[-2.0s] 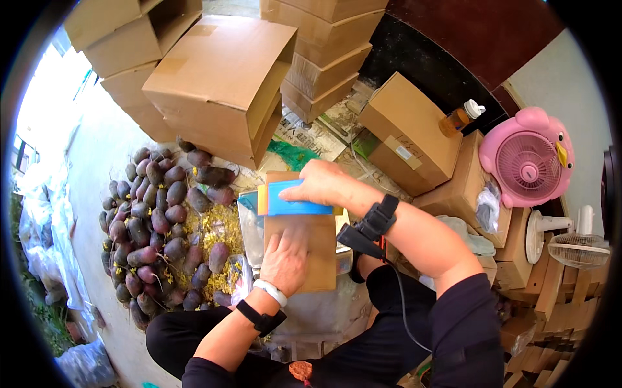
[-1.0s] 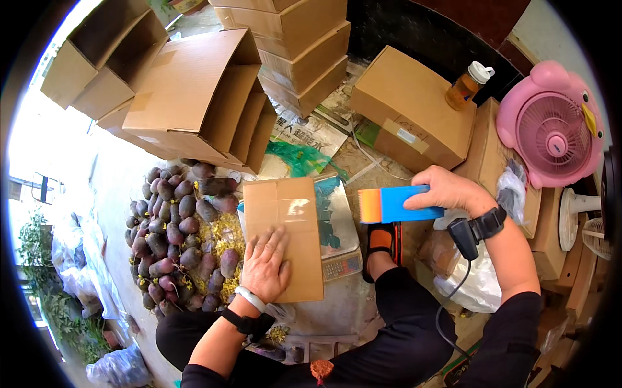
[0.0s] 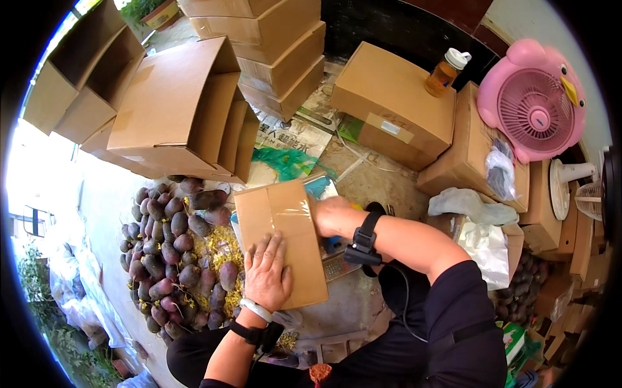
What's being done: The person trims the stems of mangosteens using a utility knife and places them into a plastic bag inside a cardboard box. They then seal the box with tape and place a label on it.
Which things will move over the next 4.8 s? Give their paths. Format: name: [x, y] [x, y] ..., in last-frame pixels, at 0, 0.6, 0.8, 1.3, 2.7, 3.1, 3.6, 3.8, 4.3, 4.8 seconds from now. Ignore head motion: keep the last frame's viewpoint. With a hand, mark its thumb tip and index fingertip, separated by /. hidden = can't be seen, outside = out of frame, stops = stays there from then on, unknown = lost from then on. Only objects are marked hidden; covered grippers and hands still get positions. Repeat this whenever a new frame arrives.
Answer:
blue and orange tape dispenser: [332, 239] [366, 229] [345, 264] [314, 286] [307, 273] [306, 274] [399, 261] [394, 252] [347, 259] [346, 292]
taped closed cardboard box: [281, 244] [281, 249] [277, 246] [277, 246] [297, 233] [289, 241] stops
left hand: [286, 269]/[282, 241] [286, 266]/[279, 241] [261, 275]/[295, 261] [271, 280]/[283, 271] [263, 272]/[274, 256] [303, 288]/[258, 254] [294, 290]/[252, 252] [289, 289]/[251, 254] [289, 291]/[250, 254] [288, 291]/[260, 259]
right hand: [320, 225]/[322, 218] [367, 227]/[378, 214] [353, 264]/[360, 242] [318, 299]/[329, 282] [301, 278]/[328, 264] [300, 279]/[326, 263] [403, 269]/[418, 254] [395, 258]/[409, 245] [341, 254]/[348, 246] [340, 277]/[339, 268]

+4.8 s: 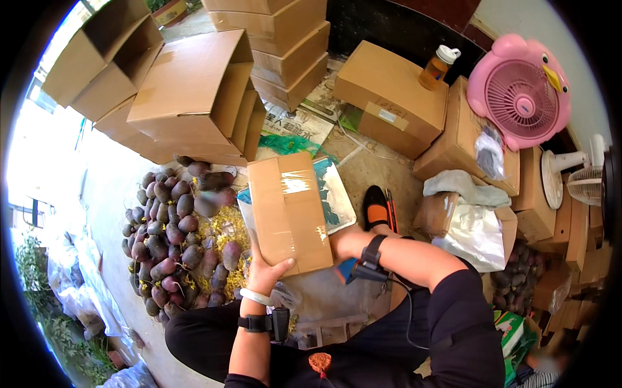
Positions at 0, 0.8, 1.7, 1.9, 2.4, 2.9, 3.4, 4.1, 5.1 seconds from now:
blue and orange tape dispenser: [346, 269] [361, 210] [307, 255] [296, 254] [257, 228] [267, 218] [269, 219] [265, 217] [365, 194]
taped closed cardboard box: [290, 213] [283, 216] [283, 214] [283, 214] [283, 214] [283, 214] [281, 218] [249, 229] [275, 215]
left hand: [291, 260]/[263, 232] [257, 248]/[248, 235] [266, 251]/[286, 240] [271, 246]/[276, 247] [195, 239]/[198, 240] [214, 234]/[215, 236] [253, 231]/[244, 232] [252, 242]/[229, 222] [276, 252]/[241, 220]
right hand: [340, 253]/[338, 246] [356, 206]/[350, 196] [321, 253]/[317, 222] [305, 261]/[310, 240] [261, 230]/[282, 218] [265, 220]/[289, 205] [265, 219]/[291, 207] [260, 220]/[287, 205] [366, 194]/[387, 186]

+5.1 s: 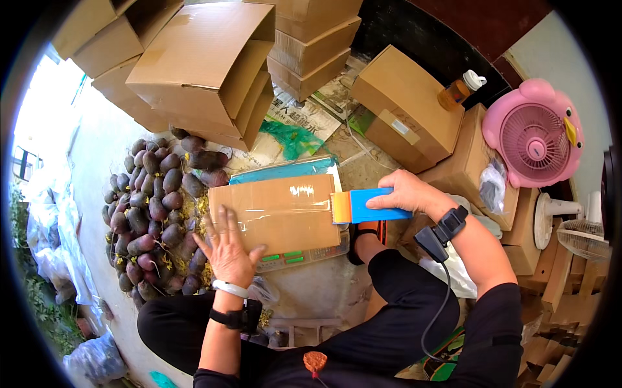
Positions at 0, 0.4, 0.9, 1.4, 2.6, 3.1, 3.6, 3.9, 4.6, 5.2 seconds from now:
blue and orange tape dispenser: [369, 206] [368, 205] [418, 206] [352, 210] [427, 106] stops
taped closed cardboard box: [275, 214] [286, 212] [325, 204] [337, 198] [302, 202] [276, 213] [269, 217] [263, 221] [260, 219] [277, 213]
left hand: [265, 248]/[234, 208] [349, 247]/[319, 194] [337, 247]/[316, 195] [333, 248]/[312, 196] [339, 249]/[316, 197] [333, 238]/[316, 193] [201, 238]/[207, 226] [208, 235]/[229, 224] [220, 223]/[239, 215] [241, 218]/[253, 215]
right hand: [370, 206]/[391, 201] [367, 206]/[385, 200] [422, 208]/[431, 205] [349, 209]/[359, 204] [357, 154]/[353, 141] [332, 185]/[328, 180] [272, 180]/[283, 186] [238, 200]/[243, 181] [321, 231]/[299, 209] [319, 175]/[323, 173]

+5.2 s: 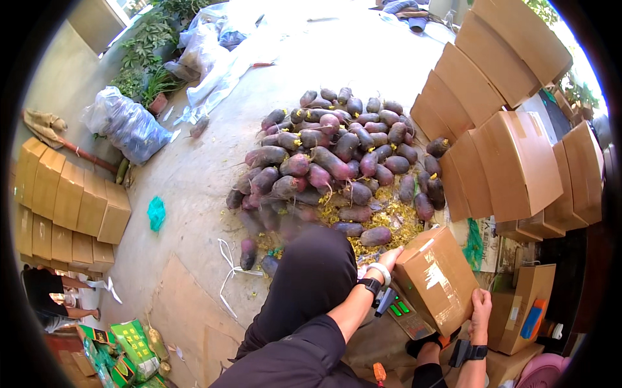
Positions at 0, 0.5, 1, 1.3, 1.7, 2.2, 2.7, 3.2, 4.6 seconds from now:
taped closed cardboard box: [437, 279] [486, 229] [189, 249] [216, 294] [213, 309] [214, 293] hidden hidden hidden
open empty cardboard box: [520, 37] [520, 37] [520, 37] [520, 37] [520, 37] [520, 37] [520, 37] [520, 37] [466, 294]
left hand: [402, 246]/[407, 253] [413, 189]/[408, 169] [145, 241]/[157, 226] [176, 288]/[186, 282] [180, 301]/[192, 299] [170, 266]/[168, 266] [400, 242]/[415, 220] [468, 259]/[475, 240] [437, 318]/[447, 318]
right hand: [478, 291]/[476, 291] [553, 268]/[547, 257] [238, 244]/[250, 225] [238, 290]/[244, 277] [230, 308]/[233, 300] [286, 226]/[288, 210] [506, 233]/[502, 228] [543, 103]/[541, 98] [504, 370]/[506, 367]

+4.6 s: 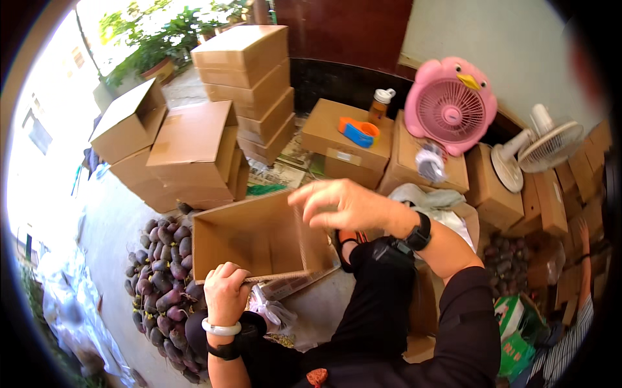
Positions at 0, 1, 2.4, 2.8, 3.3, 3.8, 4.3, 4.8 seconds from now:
translucent plastic bag: hidden [435, 238] [400, 267] [372, 271] [300, 339] [270, 322] [249, 310] [263, 312]
left hand: [244, 284]/[245, 277] [266, 254]/[263, 243] [402, 242]/[407, 244] [363, 248]/[369, 238] [273, 300]/[259, 273] [256, 300]/[230, 268] [232, 301]/[211, 269] [231, 299]/[204, 268]
right hand: [316, 220]/[314, 217] [427, 248]/[428, 246] [426, 238]/[419, 234] [427, 238]/[428, 235] [403, 281]/[392, 298] [294, 323]/[285, 321] [277, 308]/[274, 309] [286, 293]/[287, 295]

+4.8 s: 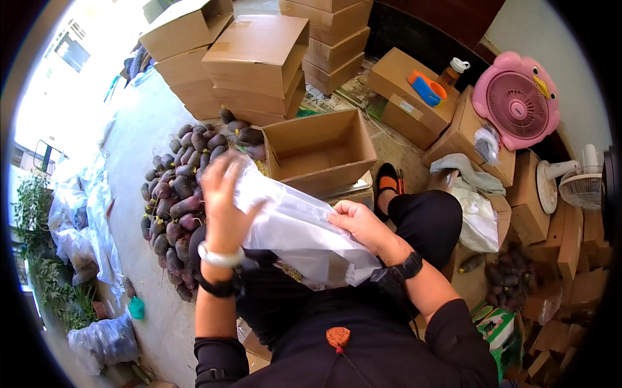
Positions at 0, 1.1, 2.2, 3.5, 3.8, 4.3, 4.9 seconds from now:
translucent plastic bag: [296, 231] [310, 235] [309, 233] [312, 156] [315, 155] [316, 169] [317, 170]
left hand: [266, 207]/[249, 163] [255, 194]/[244, 174] [324, 236]/[319, 231] [239, 197]/[207, 165] [290, 163]/[273, 130] [250, 166]/[257, 162] [274, 172]/[275, 169]
right hand: [325, 217]/[324, 220] [337, 239]/[341, 244] [324, 246]/[327, 240] [405, 92]/[390, 116] [337, 127]/[347, 128] [377, 122]/[376, 116] [356, 145]/[355, 150]

